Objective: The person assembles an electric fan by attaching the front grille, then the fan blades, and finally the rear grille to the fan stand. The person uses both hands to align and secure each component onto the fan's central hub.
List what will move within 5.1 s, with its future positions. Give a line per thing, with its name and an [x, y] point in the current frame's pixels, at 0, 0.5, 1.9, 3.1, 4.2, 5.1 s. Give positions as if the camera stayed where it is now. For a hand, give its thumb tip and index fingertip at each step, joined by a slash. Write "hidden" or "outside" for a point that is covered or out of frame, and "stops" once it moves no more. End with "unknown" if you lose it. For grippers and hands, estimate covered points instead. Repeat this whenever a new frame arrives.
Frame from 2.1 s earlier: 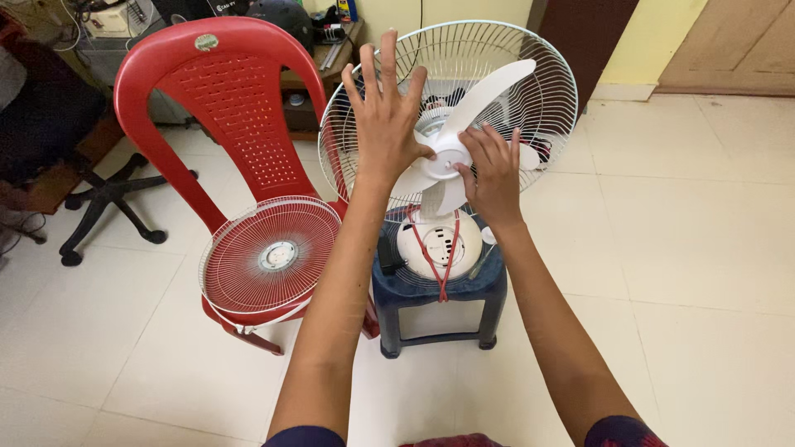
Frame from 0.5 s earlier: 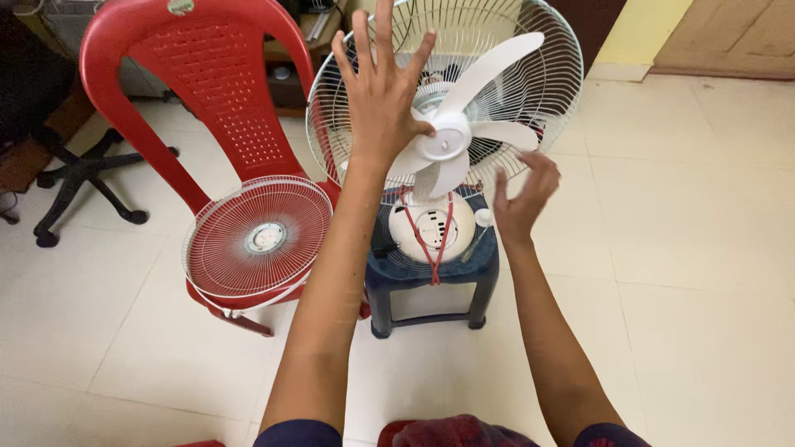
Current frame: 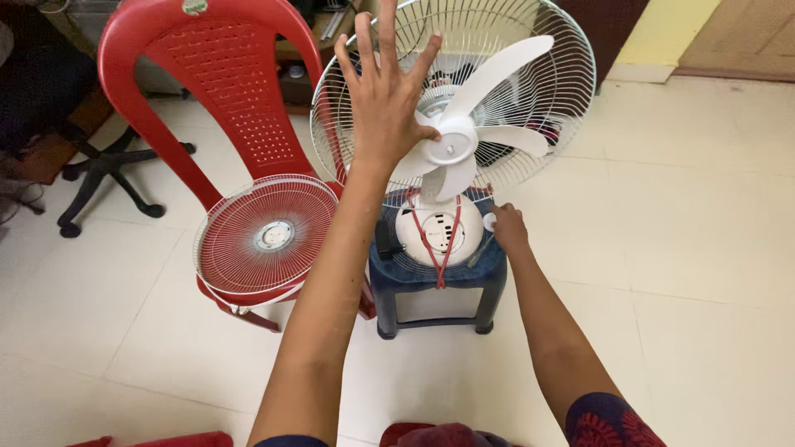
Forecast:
small white blade cap: [491, 221] [513, 204] [447, 154] stops
right hand: [493, 221]/[490, 206] [505, 208]/[520, 199] [444, 170]/[450, 151] [439, 164]/[456, 147] [442, 170]/[453, 148] [440, 165]/[460, 148]

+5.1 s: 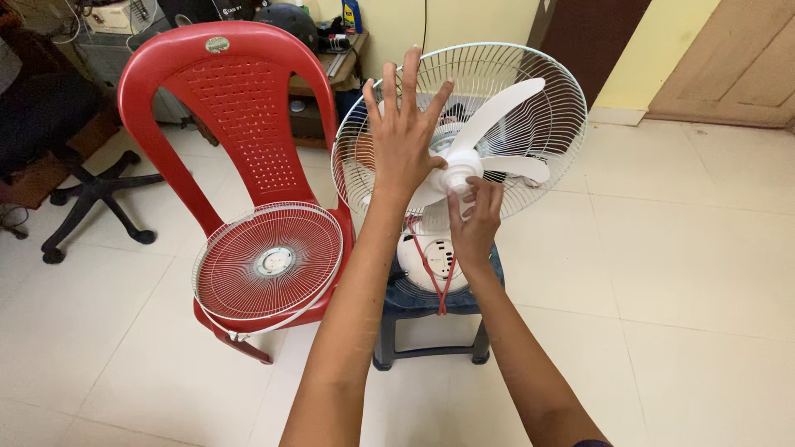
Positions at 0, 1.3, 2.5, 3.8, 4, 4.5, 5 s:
left hand: [442, 164]/[449, 83] [442, 163]/[450, 83] [442, 162]/[448, 83] [408, 114]/[405, 114] [407, 124]/[409, 111] stops
right hand: [448, 193]/[466, 178] [447, 192]/[465, 177] [439, 191]/[474, 160] [441, 195]/[474, 158] [442, 193]/[474, 156] [449, 189]/[466, 181] [449, 193]/[462, 179]

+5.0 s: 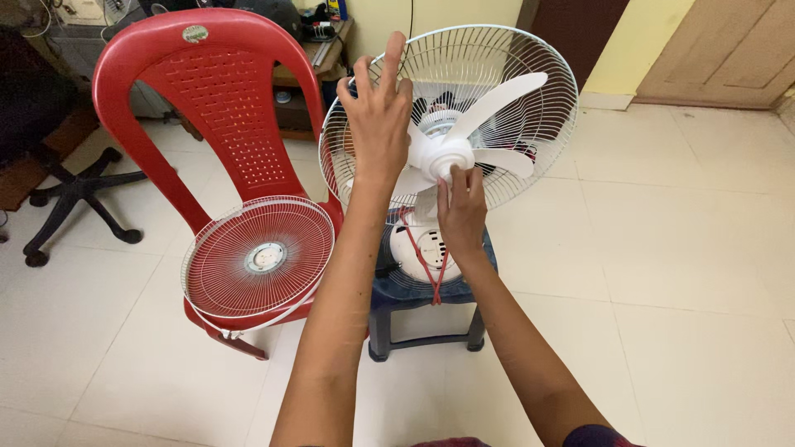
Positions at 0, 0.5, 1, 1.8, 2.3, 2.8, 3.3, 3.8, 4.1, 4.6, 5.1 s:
left hand: [390, 105]/[397, 96] [390, 103]/[395, 96] [391, 104]/[396, 93] [395, 99]/[395, 91] [397, 95]/[396, 92] [396, 95]/[394, 97] [399, 93]/[395, 96] [397, 97]/[395, 95] [397, 99]/[397, 95] [403, 96]/[401, 93] [404, 95]/[403, 90]

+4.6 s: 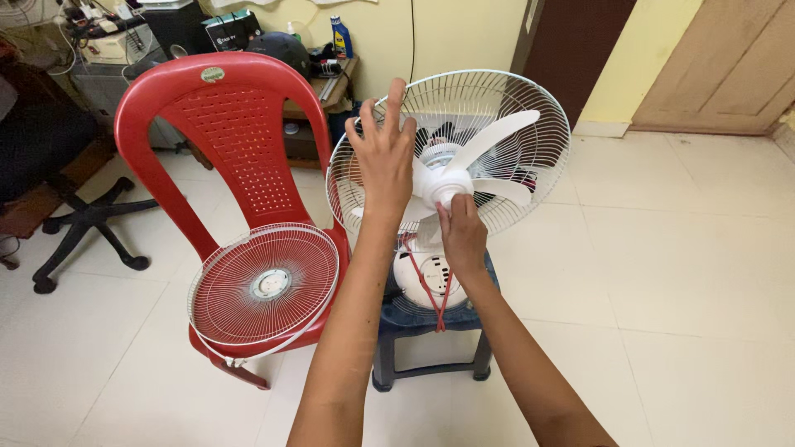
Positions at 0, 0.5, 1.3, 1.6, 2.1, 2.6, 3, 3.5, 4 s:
left hand: [405, 134]/[404, 131] [406, 133]/[406, 128] [403, 131]/[406, 128] [409, 133]/[410, 126] [407, 133]/[409, 127] [408, 130]/[409, 125] [409, 132]/[409, 126] [409, 163]/[384, 109] [417, 154]/[389, 122]

